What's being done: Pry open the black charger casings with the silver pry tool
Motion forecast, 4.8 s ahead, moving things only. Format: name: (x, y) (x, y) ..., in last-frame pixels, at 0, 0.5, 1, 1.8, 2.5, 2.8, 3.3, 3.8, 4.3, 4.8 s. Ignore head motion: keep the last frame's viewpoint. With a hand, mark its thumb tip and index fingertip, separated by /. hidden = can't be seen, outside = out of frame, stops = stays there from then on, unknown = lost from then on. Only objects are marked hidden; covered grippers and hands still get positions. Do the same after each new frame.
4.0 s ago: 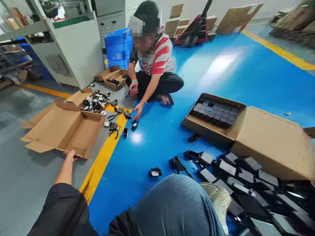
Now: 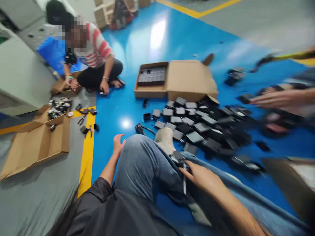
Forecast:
silver pry tool: (185, 180) (184, 178) (202, 176) (203, 155) (248, 160) (266, 160) (262, 199) (278, 209) (263, 209) (250, 207)
black charger casing: (179, 161) (177, 157) (178, 157) (189, 149) (188, 160) (188, 161) (185, 160) (190, 164) (190, 165) (187, 166)
right hand: (181, 167)/(182, 167) (180, 169)/(187, 170) (196, 166)/(197, 170) (182, 154)/(188, 152) (246, 161)/(222, 150) (266, 170)/(257, 150) (223, 174)/(213, 163) (224, 181)/(228, 180) (220, 182)/(219, 179) (214, 179)/(212, 178)

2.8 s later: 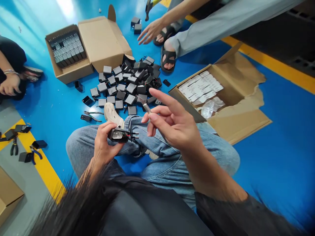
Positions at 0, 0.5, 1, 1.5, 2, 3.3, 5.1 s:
silver pry tool: (147, 109) (152, 145) (158, 149) (153, 153) (149, 155) (160, 159) (162, 131)
black charger casing: (119, 135) (115, 136) (115, 141) (115, 141) (116, 142) (114, 141) (111, 130)
left hand: (123, 137)/(117, 126) (123, 139)/(114, 129) (127, 146)/(111, 131) (132, 151)/(112, 133) (127, 146)/(115, 136) (126, 145)/(107, 138) (122, 136)/(107, 122)
right hand: (150, 117)/(141, 103) (129, 140)/(122, 132) (132, 145)/(130, 146) (129, 148)/(127, 147) (127, 147)/(125, 148) (134, 149)/(136, 154) (152, 131)/(149, 136)

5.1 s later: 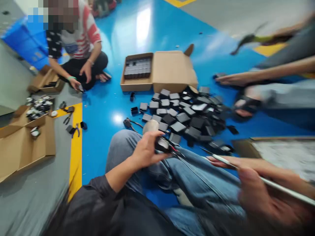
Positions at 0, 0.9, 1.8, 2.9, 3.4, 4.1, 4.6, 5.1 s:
silver pry tool: (256, 178) (239, 181) (232, 180) (219, 167) (213, 153) (207, 140) (195, 148) (188, 173)
black charger casing: (163, 144) (171, 150) (173, 154) (172, 155) (119, 119) (89, 103) stops
black charger casing: (127, 123) (127, 123) (127, 123) (127, 123) (127, 123) (127, 123) (130, 120) (168, 160)
left hand: (171, 156)/(164, 135) (173, 159)/(160, 128) (171, 158)/(173, 144) (170, 159)/(175, 146) (124, 122)/(116, 113) (104, 104)/(102, 101) (128, 122)/(127, 120) (154, 159)/(160, 142)
right hand: (232, 172)/(235, 174) (202, 163)/(196, 161) (201, 160)/(200, 167) (194, 157)/(194, 165) unknown

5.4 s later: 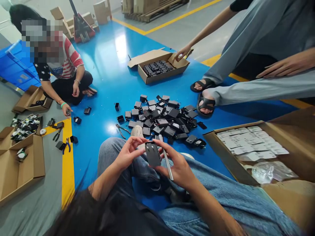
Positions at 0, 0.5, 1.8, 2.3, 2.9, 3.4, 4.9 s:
silver pry tool: (166, 157) (164, 154) (183, 172) (180, 168) (178, 164) (188, 172) (176, 177)
black charger casing: (153, 154) (153, 150) (142, 152) (144, 156) (145, 157) (147, 163) (146, 163)
left hand: (143, 150)/(140, 144) (143, 147)/(147, 144) (148, 157)/(143, 145) (150, 161)/(147, 147) (150, 162)/(149, 150) (152, 173)/(153, 156) (152, 171)/(154, 157)
right hand: (150, 161)/(152, 140) (150, 155)/(155, 139) (164, 158)/(162, 160) (163, 157)/(163, 163) (162, 156)/(166, 165) (167, 165)/(165, 166) (159, 167)/(158, 169)

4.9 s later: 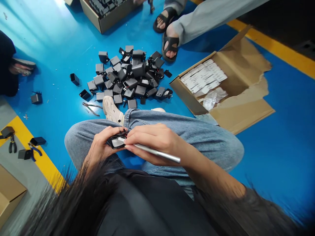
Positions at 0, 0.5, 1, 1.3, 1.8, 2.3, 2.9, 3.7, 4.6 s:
silver pry tool: (148, 149) (148, 147) (146, 144) (144, 142) (140, 136) (161, 118) (142, 122) (139, 128) (134, 114)
black charger casing: (118, 141) (118, 138) (119, 136) (118, 136) (116, 131) (114, 131) (114, 134) (116, 138) (33, 117)
left hand: (127, 146)/(125, 130) (125, 141)/(124, 128) (123, 139)/(124, 128) (122, 138)/(124, 127) (119, 133)/(119, 123) (120, 135)/(114, 122) (122, 142)/(117, 127) (122, 141)/(117, 127) (37, 105)/(35, 104)
right hand: (128, 145)/(128, 147) (128, 139)/(129, 144) (128, 138)/(129, 142) (127, 137)/(128, 142) (126, 132)/(127, 133) (140, 112)/(140, 117) (128, 119)/(122, 120) (124, 126)/(118, 126) (126, 113)/(124, 114)

